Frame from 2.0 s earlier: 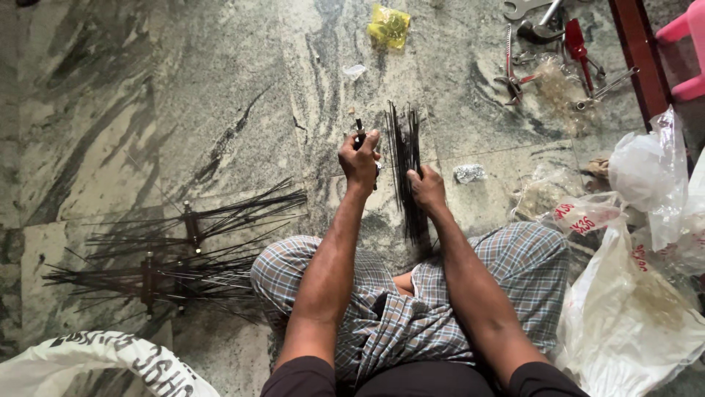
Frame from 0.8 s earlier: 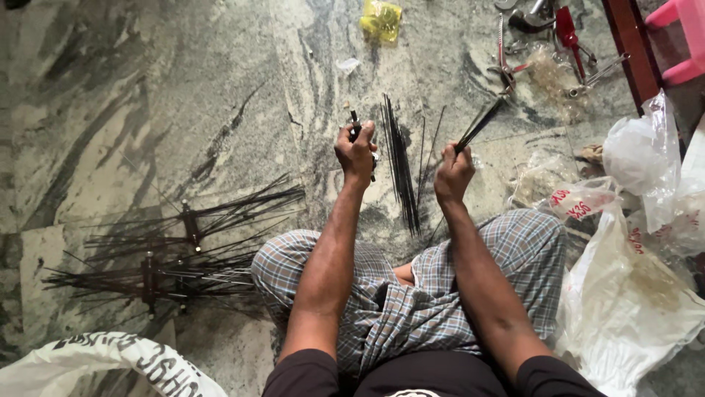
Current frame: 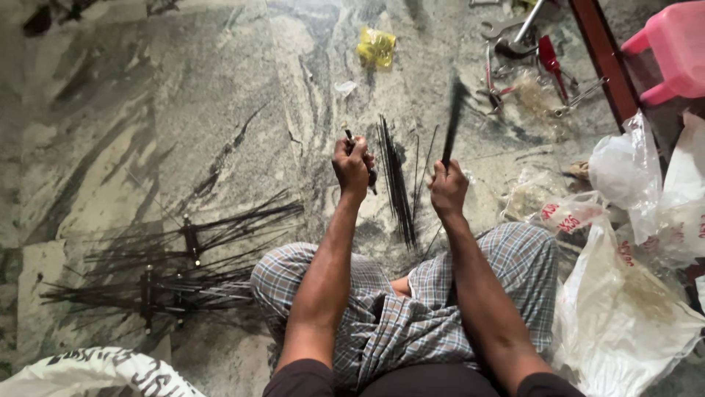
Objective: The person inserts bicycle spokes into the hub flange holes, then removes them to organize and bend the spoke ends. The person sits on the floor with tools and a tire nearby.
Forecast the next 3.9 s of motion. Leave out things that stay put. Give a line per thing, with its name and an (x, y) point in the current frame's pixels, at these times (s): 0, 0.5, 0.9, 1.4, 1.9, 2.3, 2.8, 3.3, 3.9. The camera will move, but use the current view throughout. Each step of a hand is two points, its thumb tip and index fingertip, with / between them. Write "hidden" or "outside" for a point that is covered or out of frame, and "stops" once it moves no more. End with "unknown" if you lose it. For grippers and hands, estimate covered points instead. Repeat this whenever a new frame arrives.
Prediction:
black bicycle wheel hub: (361, 161) (371, 163) (379, 160) (383, 160) (380, 160) (389, 183) (405, 185) (393, 162) (399, 168)
handful of black bicycle spokes: (452, 130) (458, 169) (467, 149) (436, 146) (433, 174) (486, 168) (455, 154) (470, 159) (473, 173)
left hand: (362, 139)/(360, 140) (369, 142)/(375, 147) (385, 146)/(382, 150) (401, 152)/(387, 150) (389, 144)/(385, 147) (390, 153)/(388, 158) (410, 164)/(408, 169) (405, 156)/(393, 157) (414, 165)/(403, 161)
right hand: (437, 160)/(434, 165) (437, 185)/(432, 186) (439, 178)/(433, 176) (428, 178)/(424, 178) (422, 185)/(416, 184) (454, 168)/(448, 167) (430, 173)/(425, 176) (444, 177)/(439, 174) (451, 186)/(444, 184)

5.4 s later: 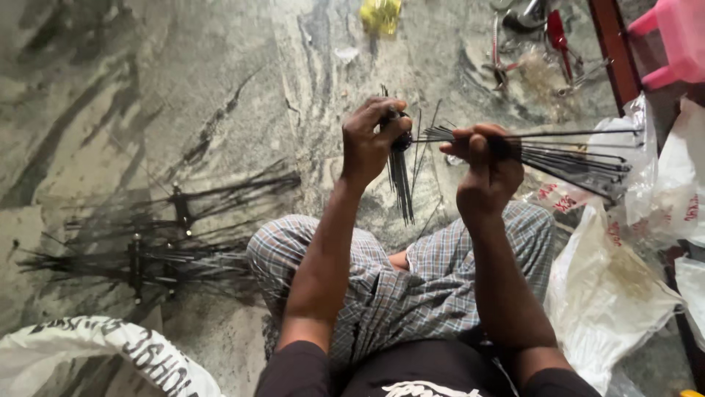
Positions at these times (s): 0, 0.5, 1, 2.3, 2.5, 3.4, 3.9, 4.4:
handful of black bicycle spokes: (527, 150) (482, 145) (475, 145) (486, 145) (485, 144) (494, 139) (491, 141) (491, 132)
right hand: (480, 142)/(476, 134) (443, 136)/(440, 132) (433, 137)/(431, 136) (449, 134)/(445, 130) (446, 137)/(440, 133) (454, 131)/(448, 127) (450, 133)/(444, 130) (451, 127)/(448, 128)

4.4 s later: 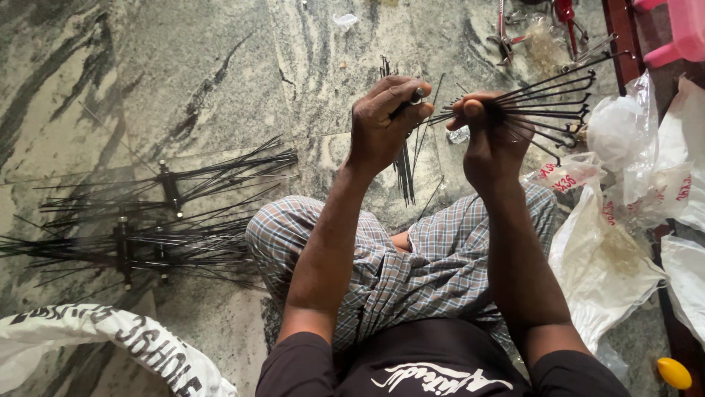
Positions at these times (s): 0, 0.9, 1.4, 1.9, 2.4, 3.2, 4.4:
black bicycle wheel hub: (409, 106) (418, 119) (417, 116) (417, 113) (413, 109) stops
handful of black bicycle spokes: (513, 109) (498, 108) (547, 112) (483, 124) (479, 125) (479, 126) (529, 121)
right hand: (470, 103)/(466, 103) (462, 109)/(456, 110) (510, 112)/(499, 116) (466, 125)/(461, 129) (462, 128)/(457, 132) (462, 129)/(457, 133) (490, 110)/(476, 109)

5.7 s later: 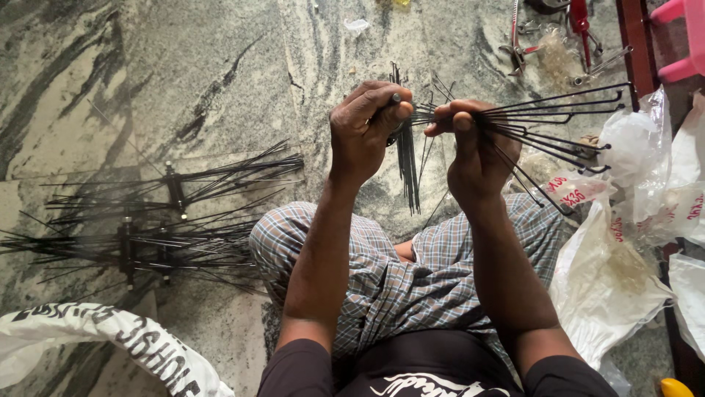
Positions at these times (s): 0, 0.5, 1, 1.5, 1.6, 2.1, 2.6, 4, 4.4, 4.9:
handful of black bicycle spokes: (510, 126) (516, 133) (514, 141) (518, 142) (516, 141) (512, 137) (511, 137) (475, 121) (513, 123) (505, 123)
left hand: (409, 107)/(407, 93) (414, 111)/(413, 95) (422, 110)/(416, 95) (423, 107)/(417, 92) (424, 108)/(418, 92) (422, 107)/(417, 90) (420, 104)/(415, 89) stops
right hand: (463, 119)/(457, 105) (475, 120)/(466, 111) (478, 128)/(467, 119) (479, 128)/(467, 117) (477, 126)/(466, 116) (471, 122)/(461, 113) (470, 123)/(460, 114) (439, 114)/(436, 115) (475, 108)/(468, 98) (464, 113)/(461, 104)

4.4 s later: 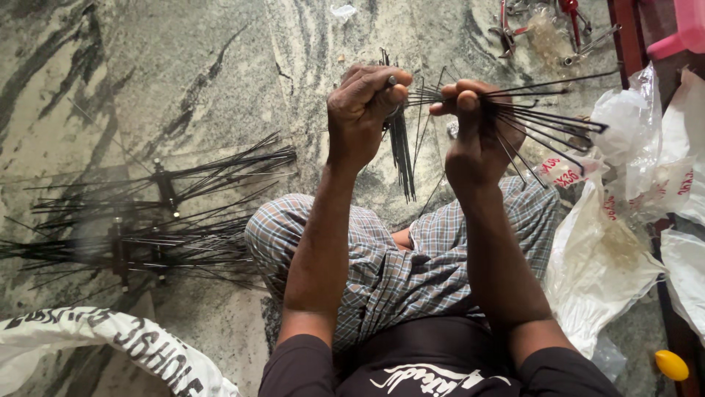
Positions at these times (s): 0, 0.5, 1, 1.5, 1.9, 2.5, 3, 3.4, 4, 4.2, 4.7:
black bicycle wheel hub: (389, 101) (390, 101) (387, 101) (387, 102) (389, 105) (389, 103) (390, 100) (389, 100) (389, 98) (388, 100) (373, 103)
handful of black bicycle spokes: (504, 111) (497, 112) (482, 118) (490, 103) (529, 119) (548, 125) (530, 113) (528, 105) (519, 108) (501, 110) (444, 159)
left hand: (406, 91)/(405, 77) (406, 94)/(406, 78) (403, 92)/(403, 77) (395, 87)/(400, 77) (398, 92)/(405, 83) (401, 91)/(406, 82) (406, 90)/(409, 81) (406, 92)/(408, 83) (404, 91)/(408, 80) (401, 90)/(406, 80) (373, 78)/(384, 77)
right hand: (466, 97)/(458, 87) (455, 103)/(451, 94) (435, 109)/(430, 104) (452, 97)/(443, 94) (493, 105)/(484, 93) (513, 111)/(501, 98) (490, 98)/(481, 86) (487, 89)/(478, 76) (478, 93)/(467, 86) (451, 89)/(448, 89) (421, 142)/(414, 144)

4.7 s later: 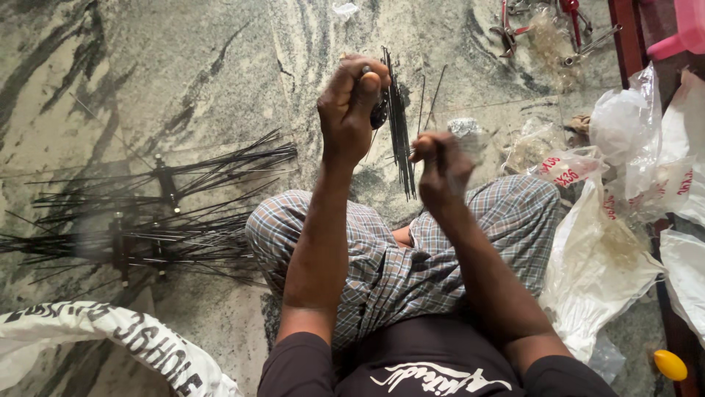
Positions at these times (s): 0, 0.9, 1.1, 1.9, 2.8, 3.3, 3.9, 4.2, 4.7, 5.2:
black bicycle wheel hub: (374, 101) (375, 103) (375, 104) (388, 84) (413, 43) (418, 58) (415, 61) (414, 64) (412, 60) (412, 55)
handful of black bicycle spokes: (446, 157) (497, 121) (495, 119) (499, 104) (460, 118) (457, 121) (456, 121) stops
left hand: (375, 76)/(386, 75) (393, 93)/(393, 93) (393, 93)/(393, 93) (409, 69)/(406, 72) (439, 43)/(432, 36) (446, 66)/(433, 49) (444, 67)/(430, 52) (444, 70)/(430, 52) (440, 62)/(430, 47) (445, 58)/(433, 40)
right hand: (423, 140)/(416, 142) (459, 112)/(453, 104) (455, 112)/(448, 103) (473, 109)/(467, 106) (449, 122)/(442, 123) (445, 124)/(439, 126) (443, 124)/(436, 126) stops

